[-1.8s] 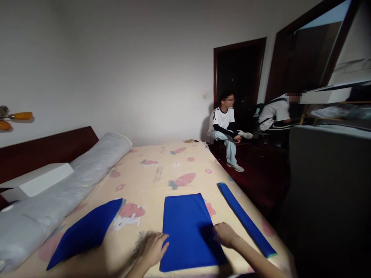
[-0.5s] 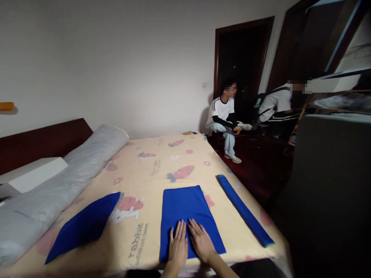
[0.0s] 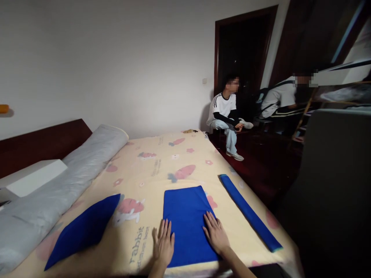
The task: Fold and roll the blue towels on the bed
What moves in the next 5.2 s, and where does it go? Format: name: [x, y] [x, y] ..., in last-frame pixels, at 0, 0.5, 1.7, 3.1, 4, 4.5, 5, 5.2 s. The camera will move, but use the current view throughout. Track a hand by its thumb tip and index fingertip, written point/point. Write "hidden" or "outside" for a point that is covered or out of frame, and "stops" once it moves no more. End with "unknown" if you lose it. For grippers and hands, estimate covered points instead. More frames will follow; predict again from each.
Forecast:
left hand: [171, 233]/[171, 221] [175, 224]/[175, 213] [176, 197]/[175, 188] [170, 241]/[169, 227] [174, 273]/[180, 255] [159, 261]/[164, 259] [158, 250]/[161, 250] [160, 253]/[163, 251]
right hand: [202, 227]/[203, 215] [199, 219]/[198, 209] [195, 194]/[195, 186] [208, 237]/[204, 225] [222, 262]/[212, 247] [231, 250]/[226, 249] [228, 242]/[223, 241] [227, 242]/[220, 238]

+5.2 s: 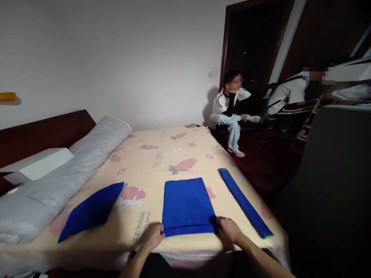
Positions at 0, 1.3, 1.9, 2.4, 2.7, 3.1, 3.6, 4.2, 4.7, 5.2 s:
left hand: [160, 234]/[163, 233] [169, 237]/[173, 235] [168, 231]/[174, 224] [175, 239]/[178, 227] [173, 240]/[177, 226] [186, 257]/[188, 232] [180, 248]/[178, 230] [183, 253]/[177, 230] [177, 252]/[176, 230] [171, 238]/[176, 230]
right hand: [223, 228]/[216, 225] [214, 232]/[211, 231] [214, 227]/[209, 223] [202, 247]/[194, 231] [192, 255]/[184, 231] [195, 259]/[184, 232] [194, 248]/[187, 231] [202, 237]/[200, 223] [195, 245]/[190, 231] [219, 240]/[211, 228]

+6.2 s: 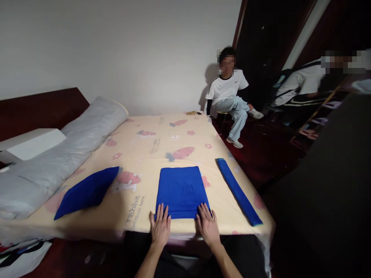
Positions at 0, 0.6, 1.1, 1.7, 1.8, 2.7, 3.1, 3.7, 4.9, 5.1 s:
left hand: [168, 217]/[169, 205] [169, 213]/[171, 202] [169, 220]/[175, 209] [161, 216]/[167, 213] [161, 214]/[165, 212] [178, 206]/[182, 202] [172, 207]/[175, 200] [178, 207]/[182, 197] [170, 218]/[176, 208] [165, 216]/[171, 208]
right hand: [196, 215]/[195, 206] [194, 211]/[193, 202] [202, 222]/[195, 211] [206, 216]/[200, 213] [206, 212]/[202, 209] [186, 208]/[181, 205] [188, 210]/[183, 202] [186, 207]/[182, 198] [194, 215]/[188, 206] [201, 218]/[194, 206]

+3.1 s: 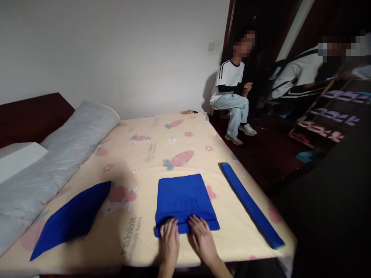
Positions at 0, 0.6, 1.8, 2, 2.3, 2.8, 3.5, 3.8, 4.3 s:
blue towel: [185, 204] [184, 203] [184, 205] [184, 204] [184, 202] [183, 217] stops
left hand: [174, 228]/[177, 218] [181, 228]/[185, 215] [173, 241]/[179, 229] [167, 239]/[173, 228] [163, 232]/[169, 221] [160, 250]/[167, 244] [155, 239]/[156, 232] [180, 237]/[183, 225] [171, 234]/[174, 221]
right hand: [194, 231]/[187, 220] [190, 227]/[185, 215] [201, 235]/[193, 225] [209, 237]/[200, 223] [212, 228]/[204, 218] [215, 238]/[209, 237] [217, 231]/[213, 222] [189, 239]/[183, 226] [192, 233]/[186, 220]

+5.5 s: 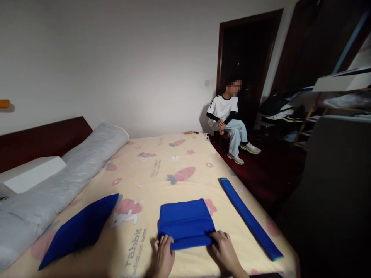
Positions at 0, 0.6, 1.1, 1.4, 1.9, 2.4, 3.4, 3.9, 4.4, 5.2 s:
blue towel: [185, 224] [186, 229] [185, 229] [186, 228] [186, 229] [186, 229] [187, 228] [187, 229] [186, 228] [185, 232]
left hand: [168, 253]/[175, 245] [172, 247]/[175, 236] [164, 241]/[165, 235] [185, 244]/[188, 232] [172, 244]/[176, 233] [165, 237]/[166, 227] [179, 236]/[182, 228] [160, 241]/[162, 232] [175, 253]/[182, 237] [178, 245]/[184, 234]
right hand: [216, 246]/[208, 238] [208, 249]/[200, 234] [207, 238]/[206, 228] [189, 245]/[184, 234] [207, 235]/[204, 227] [209, 229]/[208, 222] [191, 234]/[188, 226] [221, 237]/[215, 224] [206, 245]/[198, 236] [193, 249]/[185, 236]

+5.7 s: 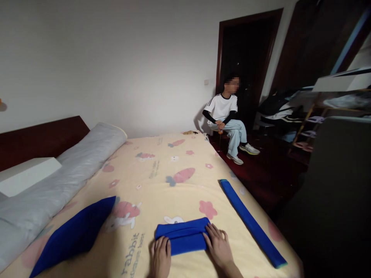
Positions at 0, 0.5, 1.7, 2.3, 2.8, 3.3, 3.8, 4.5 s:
left hand: [167, 243]/[169, 238] [157, 230]/[161, 228] [160, 239]/[161, 227] [164, 260]/[171, 241] [162, 251]/[169, 235] [165, 249]/[170, 231] [167, 255]/[173, 233] [164, 250]/[168, 233]
right hand: [203, 235]/[202, 227] [205, 221]/[203, 220] [203, 231]/[203, 222] [211, 250]/[200, 235] [209, 240]/[200, 233] [202, 244]/[195, 227] [205, 247]/[197, 230] [206, 244]/[197, 227]

